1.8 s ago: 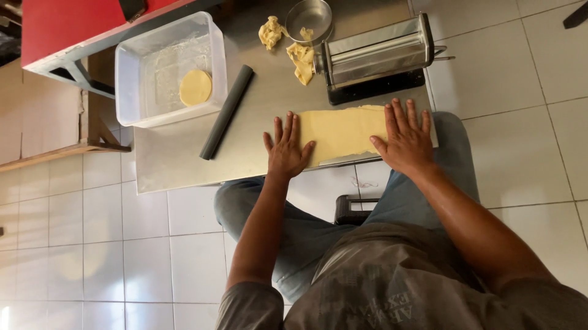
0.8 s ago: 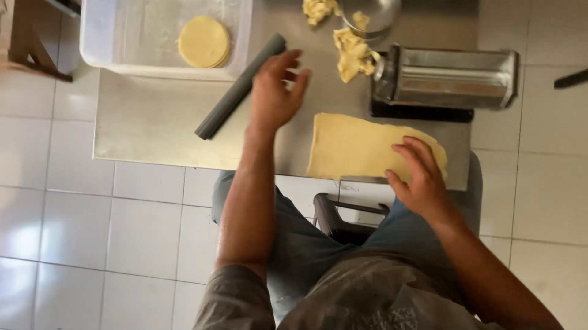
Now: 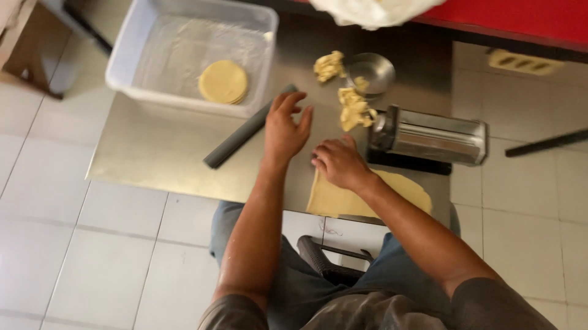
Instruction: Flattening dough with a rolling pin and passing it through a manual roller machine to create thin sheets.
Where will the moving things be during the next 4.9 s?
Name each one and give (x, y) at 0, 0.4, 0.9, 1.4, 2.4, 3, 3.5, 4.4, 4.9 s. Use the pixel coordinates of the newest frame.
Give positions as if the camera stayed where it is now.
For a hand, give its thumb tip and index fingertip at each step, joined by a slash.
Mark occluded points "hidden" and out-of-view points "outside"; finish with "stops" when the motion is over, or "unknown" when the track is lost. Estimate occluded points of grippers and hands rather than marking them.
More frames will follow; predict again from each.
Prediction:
yellow dough sheet: (367, 195) (367, 195) (367, 195) (373, 190) (377, 191) (377, 190) (386, 195) (401, 197) (421, 217)
left hand: (310, 108)/(306, 95) (321, 150)/(318, 131) (326, 158)/(326, 140) (327, 160)/(331, 139) (326, 162)/(330, 144) (327, 155)/(329, 132) (351, 168)/(358, 154) (444, 202)/(453, 204) (442, 207)/(460, 195)
right hand: (313, 163)/(315, 152) (380, 197)/(385, 174) (428, 203)/(434, 189) (437, 196)/(434, 188) (431, 193)/(434, 190) (419, 204)/(422, 193) (453, 212)/(454, 203) (443, 205)/(444, 206) (450, 216)/(461, 207)

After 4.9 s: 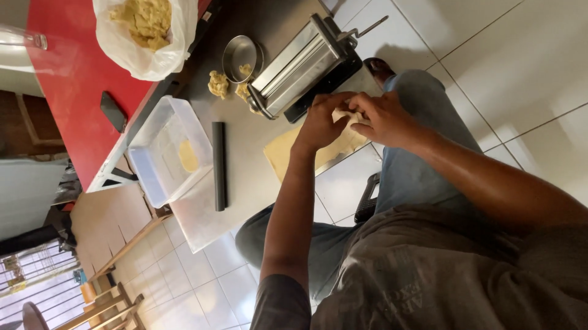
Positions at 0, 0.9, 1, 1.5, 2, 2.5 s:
yellow dough sheet: (322, 152) (307, 136) (299, 140) (284, 158) (285, 167) (291, 160)
left hand: (349, 118)/(354, 94) (312, 158)/(308, 148) (325, 157)/(322, 153) (315, 169)/(317, 156) (333, 166)/(327, 159) (343, 147)/(339, 147)
right hand: (354, 124)/(353, 111) (357, 141)/(349, 131) (346, 141)/(346, 141) (329, 157)/(329, 155) (323, 149)/(318, 146) (350, 151)/(343, 144)

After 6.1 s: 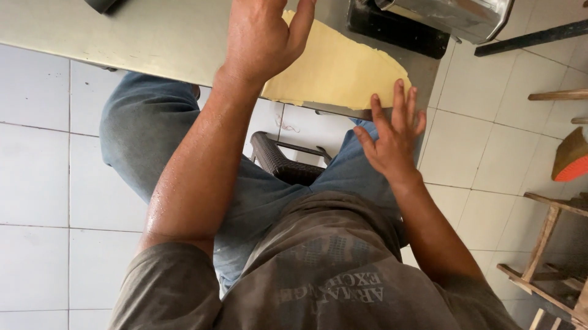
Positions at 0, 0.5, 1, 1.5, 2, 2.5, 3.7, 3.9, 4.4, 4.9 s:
yellow dough sheet: (335, 71) (335, 71) (336, 71) (332, 71) (332, 71) (336, 67) (371, 59) stops
right hand: (356, 128)/(376, 94) (368, 121)/(385, 91) (408, 77)/(409, 64) (403, 83)/(401, 75) (406, 78)/(404, 72) (405, 85)/(413, 64) (377, 84)/(390, 63) (372, 77)/(392, 51) (362, 79)/(379, 57) (358, 78)/(375, 55)

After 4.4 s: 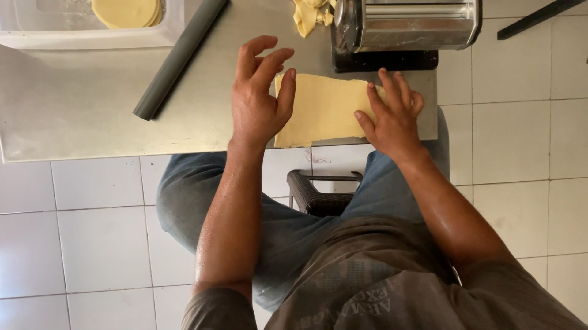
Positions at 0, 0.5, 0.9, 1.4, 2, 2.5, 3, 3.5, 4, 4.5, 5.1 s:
left hand: (288, 69)/(292, 55) (288, 71)/(292, 57) (287, 72)/(291, 57) (233, 57)/(233, 41) (232, 59)/(225, 40) (281, 83)/(282, 72) (278, 80)/(277, 66) (276, 79)/(276, 66) (278, 79)/(278, 67) stops
right hand: (358, 110)/(369, 87) (354, 109)/(364, 86) (350, 102)/(360, 81) (334, 115)/(344, 85) (287, 152)/(290, 142) (302, 150)/(308, 134) (302, 148)/(306, 109) (297, 145)/(299, 111) (292, 147)/(291, 111) (287, 150)/(291, 102) (281, 147)/(290, 103)

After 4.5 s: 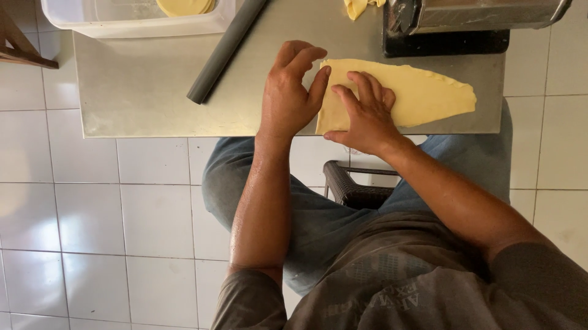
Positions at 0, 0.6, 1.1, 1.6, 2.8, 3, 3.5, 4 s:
left hand: (324, 66)/(324, 55) (325, 69)/(326, 55) (324, 69)/(326, 56) (333, 73)/(331, 59) (341, 78)/(342, 62) stops
right hand: (327, 139)/(334, 90) (321, 135)/(333, 91) (320, 132)/(335, 88) (370, 115)/(377, 80) (449, 104)/(464, 71) (476, 88)/(478, 73) (471, 84)/(471, 79) (457, 90)/(461, 87)

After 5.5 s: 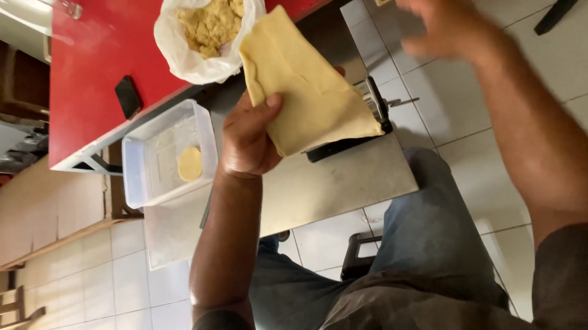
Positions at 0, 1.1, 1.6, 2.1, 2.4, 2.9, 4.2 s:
yellow dough sheet: (301, 90) (305, 54) (313, 53) (311, 57) (315, 57) (316, 57) (330, 76)
metal crank handle of the pasta machine: (402, 102) (399, 65) (417, 126) (410, 118) (407, 74) (421, 79) (400, 80)
left hand: (279, 96)/(290, 70) (282, 41)/(302, 20) (288, 36)/(298, 20) (292, 39)/(302, 28) (298, 45)/(309, 36) (310, 57)/(319, 44) (324, 71)/(325, 77)
right hand: (417, 73)/(406, 23) (414, 23)/(408, 33) (440, 168)/(442, 166) (411, 127)/(417, 134) (423, 44)/(413, 43) (439, 65)/(439, 59) (388, 61)/(397, 68)

